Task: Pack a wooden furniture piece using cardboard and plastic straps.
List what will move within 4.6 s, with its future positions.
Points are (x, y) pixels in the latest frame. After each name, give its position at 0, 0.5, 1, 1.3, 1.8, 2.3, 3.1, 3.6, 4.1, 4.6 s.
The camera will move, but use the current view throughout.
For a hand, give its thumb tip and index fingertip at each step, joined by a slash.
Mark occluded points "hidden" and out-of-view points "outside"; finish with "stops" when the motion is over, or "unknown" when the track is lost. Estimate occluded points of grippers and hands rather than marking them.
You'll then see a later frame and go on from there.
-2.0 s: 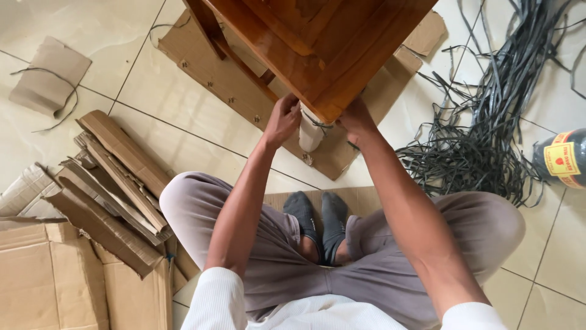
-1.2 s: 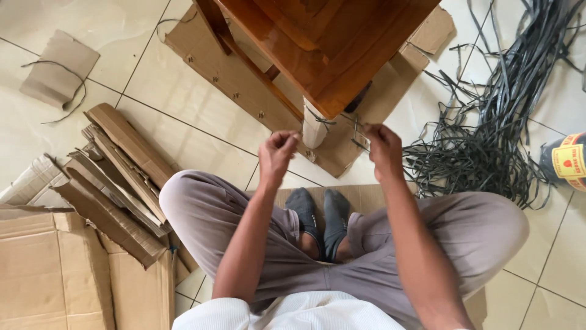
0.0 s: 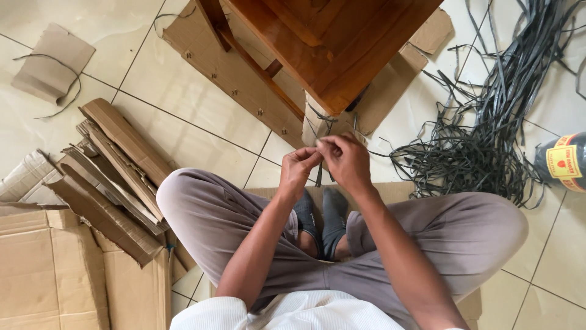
black plastic strap: (320, 147) (320, 144) (319, 144) (320, 142) (322, 145) (318, 144) (322, 135) (320, 135) (319, 133) (319, 127)
left hand: (321, 153)/(324, 152) (322, 158)/(323, 151) (319, 149)/(320, 152) (312, 141)/(317, 137) (314, 135)/(319, 134) (306, 131)/(309, 132) (315, 143)/(317, 142) (317, 148)/(316, 139) (303, 140)/(300, 138) (294, 133)/(290, 132)
right hand: (320, 142)/(323, 139) (325, 143)/(325, 139) (328, 150)/(324, 142) (327, 148)/(325, 143) (331, 148)/(330, 142) (330, 146)/(330, 140) (327, 141)/(330, 140) (324, 146)/(326, 143) (331, 135)/(332, 134) (337, 127)/(339, 126)

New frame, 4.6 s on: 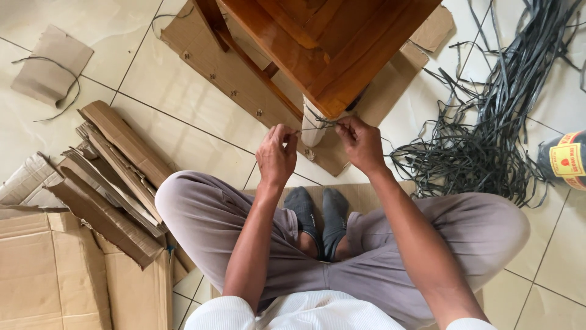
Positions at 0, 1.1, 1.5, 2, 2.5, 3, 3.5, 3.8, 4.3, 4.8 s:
left hand: (294, 135)/(290, 133) (312, 146)/(311, 144) (313, 134)/(314, 136) (312, 132)/(312, 134) (314, 135)/(313, 136) (312, 141)/(311, 136) (311, 135)/(311, 133) (312, 130)/(312, 127) (316, 132)/(315, 128) (314, 143)/(313, 138)
right hand: (337, 127)/(339, 127) (322, 145)/(319, 137) (322, 146)/(320, 138) (322, 140)/(321, 140) (321, 141)/(321, 136) (319, 146)/(315, 140) (323, 144)/(322, 139) (325, 143)/(327, 142) (320, 146)/(324, 147) (322, 149)/(325, 145)

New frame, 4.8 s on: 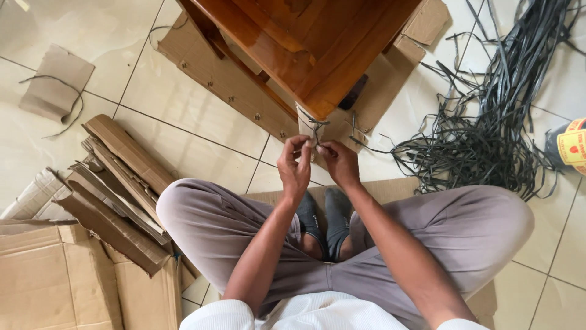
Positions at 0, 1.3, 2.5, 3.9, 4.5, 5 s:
black plastic strap: hidden (418, 148) (333, 161) (287, 96) (285, 111) (309, 132)
left hand: (308, 143)/(307, 138) (342, 177)/(342, 169) (323, 155)/(323, 158) (271, 101)/(270, 80) (279, 114)/(277, 112) (289, 136)/(292, 138)
right hand: (318, 149)/(321, 144) (418, 148)/(430, 142) (341, 165)/(342, 165) (319, 94)/(322, 85) (326, 105)/(330, 101) (334, 135)/(334, 141)

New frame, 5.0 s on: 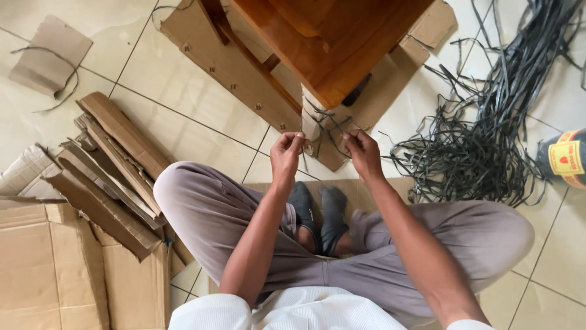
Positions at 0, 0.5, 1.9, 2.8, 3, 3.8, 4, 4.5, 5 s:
black plastic strap: (320, 131) (328, 142) (316, 142) (319, 140) (319, 140) (318, 138) (318, 137) (314, 138) (313, 139)
left hand: (300, 134)/(303, 136) (320, 145)/(321, 147) (317, 142)/(319, 145) (320, 147)/(320, 146) (320, 147)/(317, 146) (319, 150)/(319, 145) (318, 150)/(318, 145) (313, 145)/(311, 147) (310, 132)/(314, 134)
right hand: (345, 136)/(344, 142) (341, 146)/(338, 149) (330, 146)/(326, 144) (325, 137)/(322, 136) (325, 137)/(323, 136) (319, 136)/(324, 137) (320, 137)/(325, 136) (324, 145)/(319, 137) (319, 142)/(319, 138)

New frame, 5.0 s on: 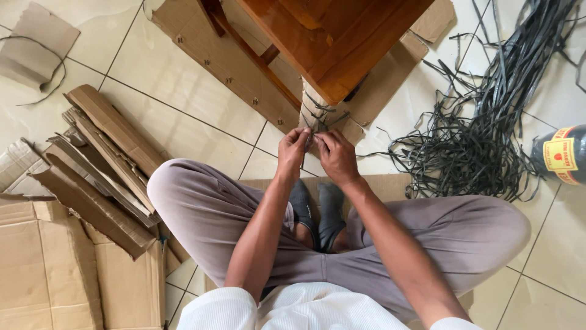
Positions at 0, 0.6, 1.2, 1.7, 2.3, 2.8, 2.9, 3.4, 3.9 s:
left hand: (308, 129)/(311, 131) (306, 135)/(309, 132) (305, 141)/(301, 140) (296, 135)/(291, 137) (293, 135)/(297, 130) (306, 146)/(311, 141) (307, 144)/(308, 140) (306, 129)/(308, 133) (311, 131)/(313, 133)
right hand: (317, 140)/(317, 135) (316, 134)/(318, 133) (319, 138)/(320, 133) (331, 127)/(333, 126) (326, 132)/(329, 130) (316, 138)/(313, 130) (318, 139)/(314, 129) (321, 139)/(319, 130) (318, 141)/(318, 136)

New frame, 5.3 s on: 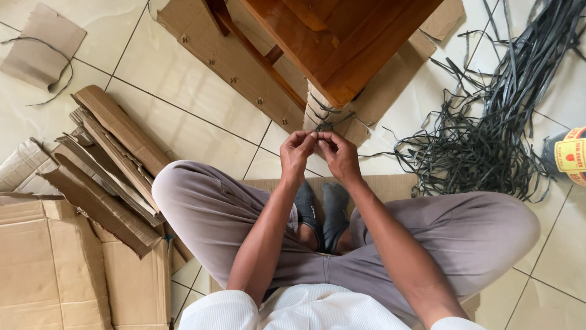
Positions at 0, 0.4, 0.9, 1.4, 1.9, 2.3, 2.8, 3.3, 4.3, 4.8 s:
black plastic strap: hidden hidden hidden hidden hidden hidden (401, 146) (402, 147) (390, 130) (343, 152)
left hand: (312, 134)/(314, 133) (311, 126)/(313, 127) (311, 123)/(313, 123) (315, 127)/(316, 123) (325, 142)/(327, 129) (323, 141)/(322, 133) (342, 167)/(345, 158) (345, 170)/(347, 162) (344, 169)/(345, 162) (339, 152)/(343, 151)
right hand: (320, 141)/(318, 135) (326, 141)/(327, 137) (320, 140)/(323, 144) (321, 144)/(322, 147) (326, 149)/(326, 147) (345, 147)/(345, 146) (397, 159)/(399, 157) (399, 160)/(398, 157) (399, 141)/(397, 144) (348, 157)/(347, 160)

